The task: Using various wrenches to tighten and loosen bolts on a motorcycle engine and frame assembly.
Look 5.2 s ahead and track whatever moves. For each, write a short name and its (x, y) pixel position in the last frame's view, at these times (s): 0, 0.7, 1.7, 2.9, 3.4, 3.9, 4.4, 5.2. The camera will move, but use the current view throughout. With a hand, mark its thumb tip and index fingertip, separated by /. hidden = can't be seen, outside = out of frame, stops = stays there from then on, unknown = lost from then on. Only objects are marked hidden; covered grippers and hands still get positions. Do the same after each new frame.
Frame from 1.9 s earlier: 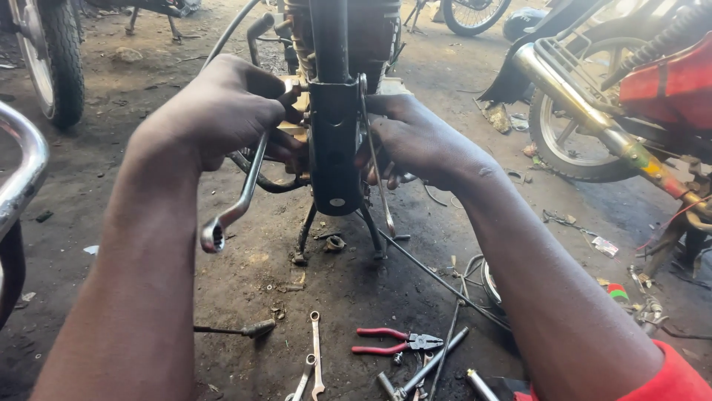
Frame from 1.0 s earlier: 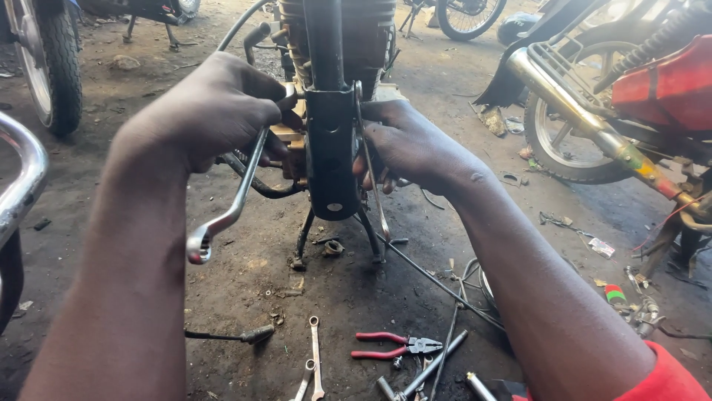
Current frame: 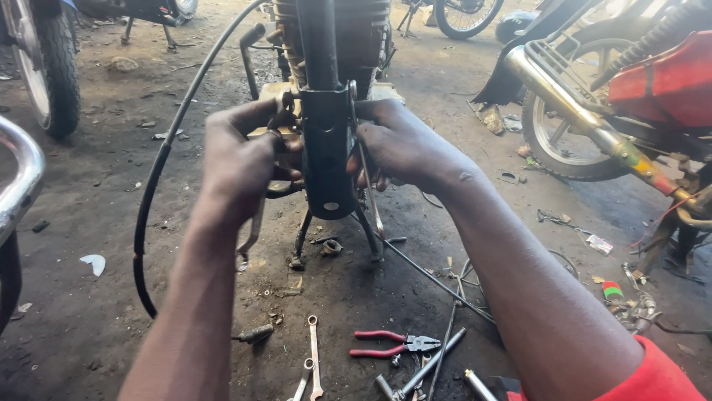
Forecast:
offset ring wrench: (264, 189) (244, 170) (261, 189) (271, 177) (265, 178) (259, 179) (253, 181) (251, 174)
left hand: (276, 142)/(280, 98) (279, 115)/(282, 102) (282, 107)/(296, 107) (252, 131)/(275, 142) (272, 129)/(273, 85) (265, 129)/(260, 92) (258, 140)/(277, 108) (279, 136)/(277, 86)
right hand: (359, 134)/(350, 113) (358, 129)/(329, 135) (357, 137)/(327, 142) (351, 137)/(327, 146) (354, 133)/(336, 140) (347, 134)/(326, 146) (350, 132)/(327, 142) (348, 131)/(327, 139)

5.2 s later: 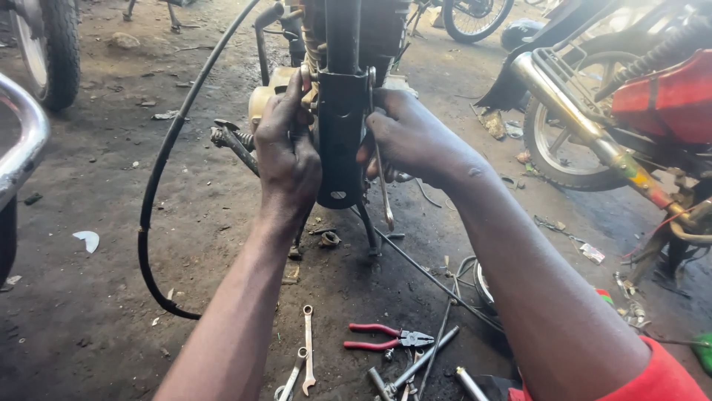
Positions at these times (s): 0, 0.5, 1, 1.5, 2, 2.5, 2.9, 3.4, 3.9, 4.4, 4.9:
offset ring wrench: (264, 154) (263, 151) (262, 149) (300, 132) (287, 132) (280, 171) (267, 154) (255, 143) (268, 164) (259, 154) (284, 170)
left hand: (295, 119)/(298, 66) (258, 117)/(256, 72) (267, 102)/(292, 97) (296, 114)/(294, 67) (291, 132)/(294, 58) (287, 118)/(295, 78) (271, 114)/(320, 117) (286, 94)/(310, 105) (255, 121)/(266, 86) (265, 103)/(299, 111) (297, 97)/(323, 90)
right hand: (368, 117)/(345, 124) (368, 123)/(362, 103) (371, 123)/(345, 134) (367, 117)/(343, 129) (370, 119)/(348, 123) (368, 124)/(365, 104) (365, 117)/(350, 122) (366, 118)/(351, 122) (370, 124)/(362, 117) (369, 122)/(359, 128) (369, 121)/(356, 126)

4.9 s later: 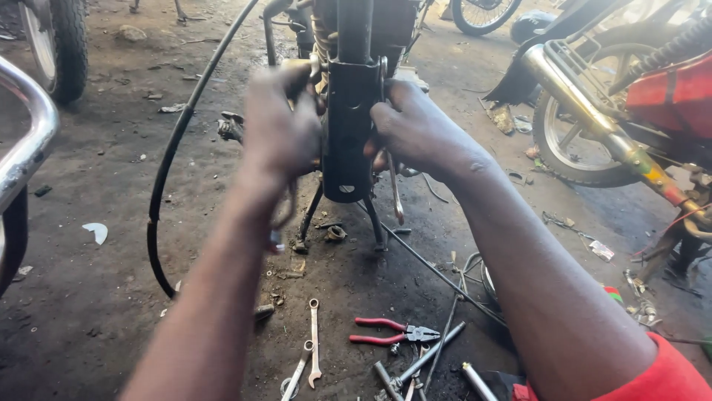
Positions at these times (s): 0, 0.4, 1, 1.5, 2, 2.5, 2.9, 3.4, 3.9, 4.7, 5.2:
offset ring wrench: (294, 162) (286, 159) (283, 126) (309, 140) (285, 141) (268, 156) (297, 152) (313, 130) (286, 168) (311, 133) (294, 160)
left hand: (308, 87)/(334, 80) (289, 131)/(292, 76) (293, 87)/(319, 97) (316, 104)/(310, 62) (283, 139)/(277, 74) (283, 100)/(322, 109) (304, 89)/(320, 98) (305, 110)/(297, 58) (295, 108)/(299, 63) (307, 115)/(297, 53) (298, 113)/(324, 76)

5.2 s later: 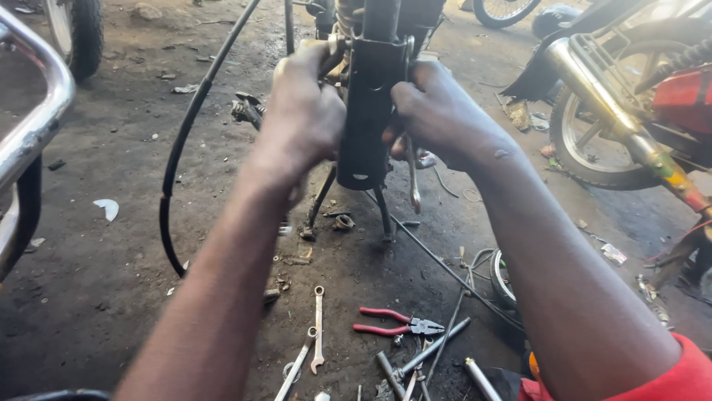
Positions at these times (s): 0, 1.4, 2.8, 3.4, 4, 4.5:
offset ring wrench: (311, 139) (309, 141) (330, 113) (310, 154) (245, 78) (270, 118)
left hand: (320, 89)/(349, 53) (324, 72)/(350, 53) (330, 78)/(329, 28) (323, 92)/(328, 56) (309, 54)/(326, 82) (303, 78)/(337, 73)
right hand: (402, 93)/(388, 94) (399, 95)/(384, 99) (402, 90)/(383, 80) (399, 93)/(383, 101) (402, 91)/(399, 88) (399, 89)/(388, 88)

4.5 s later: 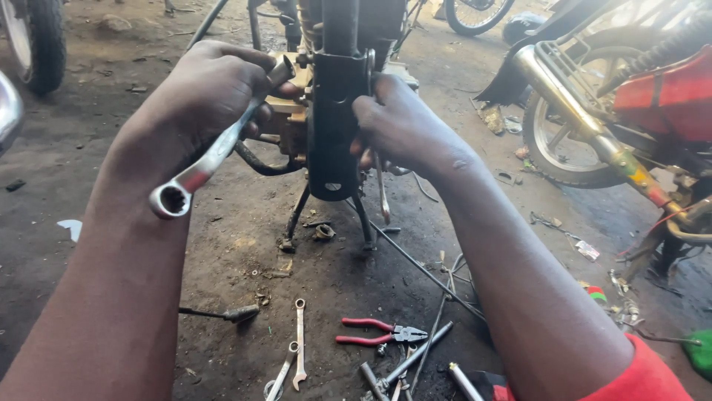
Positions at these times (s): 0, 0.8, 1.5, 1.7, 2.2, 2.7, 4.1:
offset ring wrench: (230, 136) (239, 109) (299, 124) (275, 137) (252, 138) (270, 155) (240, 125)
left hand: (263, 94)/(297, 88) (265, 68)/(299, 94) (282, 102)/(285, 40) (269, 89)/(251, 35) (268, 83)/(300, 62) (295, 70)/(321, 75) (264, 76)/(292, 87)

